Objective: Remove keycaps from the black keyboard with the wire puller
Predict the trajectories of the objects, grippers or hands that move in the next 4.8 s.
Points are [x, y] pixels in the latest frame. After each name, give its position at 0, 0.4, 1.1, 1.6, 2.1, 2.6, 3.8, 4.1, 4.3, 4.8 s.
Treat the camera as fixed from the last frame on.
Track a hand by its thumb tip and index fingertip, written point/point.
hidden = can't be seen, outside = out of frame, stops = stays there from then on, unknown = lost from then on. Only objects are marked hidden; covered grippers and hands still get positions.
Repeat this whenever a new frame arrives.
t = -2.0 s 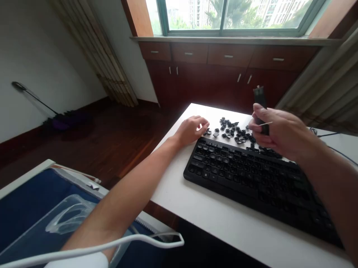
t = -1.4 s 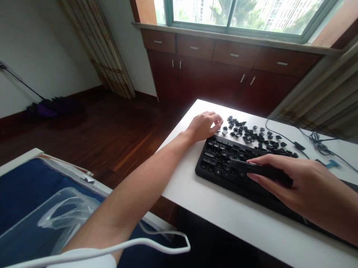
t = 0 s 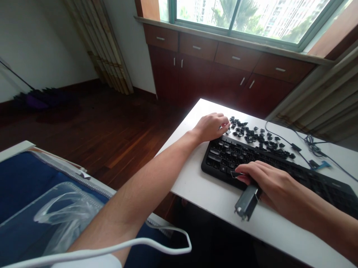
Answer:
black keycap puller with wire loop: [249, 198] [243, 204] [233, 202] [228, 200] [232, 199] [253, 176] [245, 169] [247, 168] [249, 166] [245, 167]
left hand: [230, 125]/[226, 127] [230, 125]/[226, 127] [230, 126]/[227, 128] [230, 127]/[228, 129] [231, 130]/[229, 132] [231, 129]/[229, 131] [225, 180]/[235, 173] stops
right hand: [248, 181]/[239, 175] [245, 184]/[236, 180] [245, 183]/[240, 190] [244, 180]/[239, 189] [236, 179]/[234, 180] [250, 174]/[249, 165] [238, 185]/[241, 190] [236, 177]/[241, 181] [234, 174]/[240, 178] [237, 178]/[242, 178]

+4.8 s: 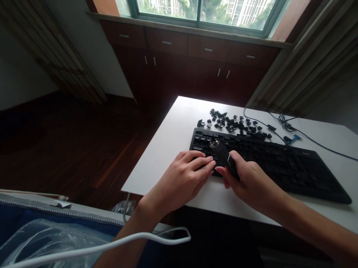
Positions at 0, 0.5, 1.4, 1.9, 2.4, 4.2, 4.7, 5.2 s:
black keycap puller with wire loop: [226, 158] [229, 162] [221, 166] [221, 177] [245, 145] [215, 183] [234, 166] [250, 153]
right hand: [220, 170]/[226, 168] [223, 174]/[227, 174] [221, 174]/[222, 176] [230, 181]/[224, 182] [240, 157]/[247, 159] [225, 183]/[217, 189] unknown

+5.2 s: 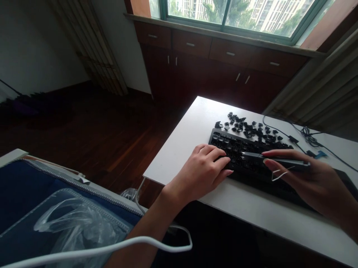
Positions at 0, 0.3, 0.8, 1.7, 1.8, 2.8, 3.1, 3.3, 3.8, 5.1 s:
black keycap puller with wire loop: [274, 159] [291, 166] [275, 144] [273, 147] [273, 147] [270, 159] [255, 163] [251, 174] [246, 185] [245, 188]
left hand: [232, 172]/[232, 162] [239, 178]/[241, 153] [237, 172]/[244, 151] [235, 171]/[242, 152] [235, 171]/[243, 152] [255, 172]/[269, 163] [221, 181]/[231, 144] [227, 179]/[241, 140] [225, 179]/[242, 144] [229, 188]/[240, 147]
right hand: [270, 167]/[268, 157] [287, 168]/[282, 162] [269, 147]/[263, 137] [265, 148]/[259, 138] [265, 148]/[259, 138] [260, 153]/[252, 141] [262, 165]/[256, 155] [258, 182]/[256, 181] [251, 190]/[256, 198] [241, 183]/[247, 205]

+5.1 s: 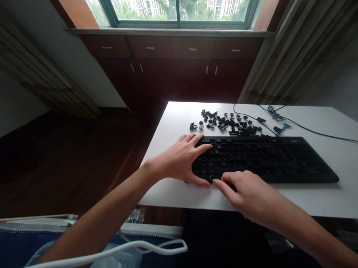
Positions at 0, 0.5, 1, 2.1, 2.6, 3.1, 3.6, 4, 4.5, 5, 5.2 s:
black keycap puller with wire loop: [223, 183] [216, 179] [214, 179] [215, 179] [215, 181] [216, 181] [215, 181] [213, 181] [210, 179] [245, 224] [239, 222]
left hand: [209, 188]/[213, 145] [208, 189]/[213, 145] [209, 189]/[213, 145] [209, 190]/[226, 159] [210, 189]/[226, 160] [210, 185]/[224, 162] [210, 185]/[223, 163] [209, 185]/[223, 162] [208, 186]/[222, 163] [209, 184]/[223, 164] [210, 183]/[220, 174]
right hand: [218, 180]/[227, 198] [217, 177]/[228, 189] [214, 179]/[223, 196] [214, 179]/[221, 197] [229, 181]/[224, 187] [229, 187]/[223, 194] [232, 186]/[225, 191] [228, 187]/[223, 194] [223, 179]/[220, 184] [215, 179]/[221, 186] [217, 177]/[221, 183]

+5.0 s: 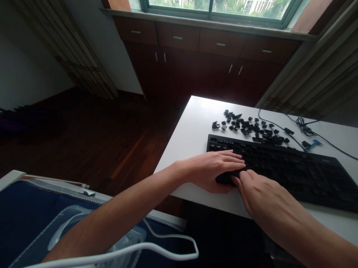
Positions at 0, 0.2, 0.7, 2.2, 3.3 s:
black keycap puller with wire loop: [268, 234] [260, 230] [258, 207] [295, 202] [300, 210]
left hand: [233, 186]/[250, 169] [235, 185]/[246, 179] [234, 179]/[230, 183] [237, 168]/[242, 168] [239, 169]/[245, 169]
right hand: [237, 182]/[242, 190] [238, 180]/[241, 187] [245, 181]/[248, 172] [242, 181]/[242, 187] [241, 177]/[242, 185]

